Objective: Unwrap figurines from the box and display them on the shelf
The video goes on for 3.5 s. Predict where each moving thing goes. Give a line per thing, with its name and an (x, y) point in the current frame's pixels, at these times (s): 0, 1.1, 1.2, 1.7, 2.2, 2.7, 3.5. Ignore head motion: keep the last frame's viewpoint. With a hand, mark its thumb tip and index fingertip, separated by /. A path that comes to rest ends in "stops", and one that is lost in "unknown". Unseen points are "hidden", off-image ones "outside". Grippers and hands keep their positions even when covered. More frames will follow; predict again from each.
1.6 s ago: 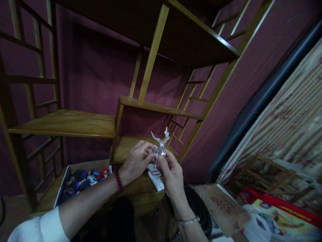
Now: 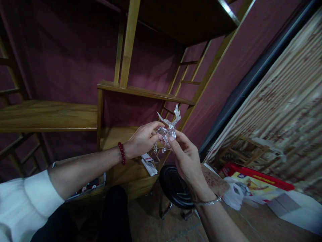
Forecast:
clear crystal deer figurine: (169, 132) (176, 135) (177, 135) (181, 132) (190, 119) (194, 102) (187, 78)
left hand: (161, 136)/(167, 128) (169, 139)/(169, 132) (170, 139)/(169, 133) (174, 135)/(174, 130) (182, 124)/(181, 119) (185, 105)/(185, 100) (182, 87)/(185, 79)
right hand: (170, 138)/(168, 130) (179, 141)/(176, 133) (179, 141)/(176, 133) (184, 138)/(181, 129) (194, 125)/(189, 116) (201, 101)/(194, 98) (190, 68)/(189, 74)

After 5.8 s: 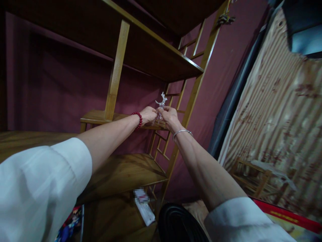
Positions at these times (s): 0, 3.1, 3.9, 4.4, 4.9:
left hand: (158, 118)/(161, 120) (163, 117)/(164, 116) (162, 117)/(164, 115) (162, 115)/(164, 113) (164, 115)/(166, 114)

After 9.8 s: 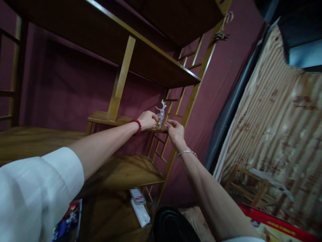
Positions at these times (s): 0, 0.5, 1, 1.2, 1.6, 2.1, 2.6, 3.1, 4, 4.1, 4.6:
left hand: (154, 125)/(158, 123) (145, 129)/(152, 129) (122, 146)/(129, 146) (111, 158)/(117, 157) (85, 187)/(90, 189) (59, 219)/(67, 218) outside/(50, 238) outside outside/(6, 241) outside/(5, 241) outside
right hand: (168, 125)/(166, 121) (156, 133)/(152, 128) (130, 150)/(127, 145) (119, 161)/(115, 156) (93, 194)/(87, 188) (67, 227)/(61, 221) outside outside outside outside (20, 240)/(21, 222)

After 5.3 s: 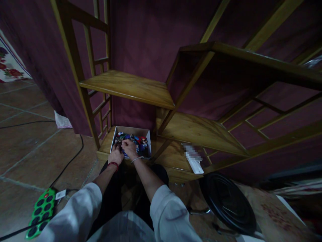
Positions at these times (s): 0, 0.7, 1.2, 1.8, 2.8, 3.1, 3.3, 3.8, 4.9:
dark green figurine: (119, 139) (121, 142) (121, 143) (121, 143) (119, 140) (122, 137) (125, 138) (132, 141) (137, 140)
left hand: (122, 151)/(122, 146) (118, 148)/(116, 143) (122, 146)/(116, 142) (124, 147)/(117, 142) (122, 146)/(117, 143) (124, 143)/(123, 141) (125, 143)/(125, 140) (130, 146)/(132, 146) (139, 143)/(138, 142)
right hand: (124, 144)/(121, 142) (123, 149)/(123, 146) (121, 152)/(119, 151) (121, 154)/(118, 153) (127, 156)/(123, 154) (130, 153)/(127, 152) (135, 150)/(133, 149) (141, 146)/(137, 146) (145, 148)/(141, 147)

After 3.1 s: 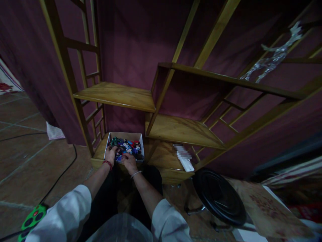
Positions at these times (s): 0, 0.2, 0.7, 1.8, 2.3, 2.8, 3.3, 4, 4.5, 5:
dark green figurine: (115, 142) (117, 142) (124, 144) (128, 142) (130, 143) (133, 146) (134, 150) (135, 148) (136, 146) (138, 145)
left hand: (117, 147)/(116, 145) (118, 146)/(118, 144) (123, 148)/(124, 149) (129, 144)/(129, 144) (131, 146)/(131, 143) (135, 149)/(135, 144) (136, 152)/(137, 146) (137, 148)/(138, 144) (137, 146)/(137, 142) (139, 146)/(139, 141)
right hand: (123, 156)/(120, 155) (128, 153)/(126, 152) (133, 148)/(130, 149) (135, 149)/(133, 149) (137, 152)/(134, 151) (143, 149)/(138, 147) (140, 147)/(138, 144) (141, 146)/(139, 142) (143, 146)/(141, 143) (145, 146)/(142, 143)

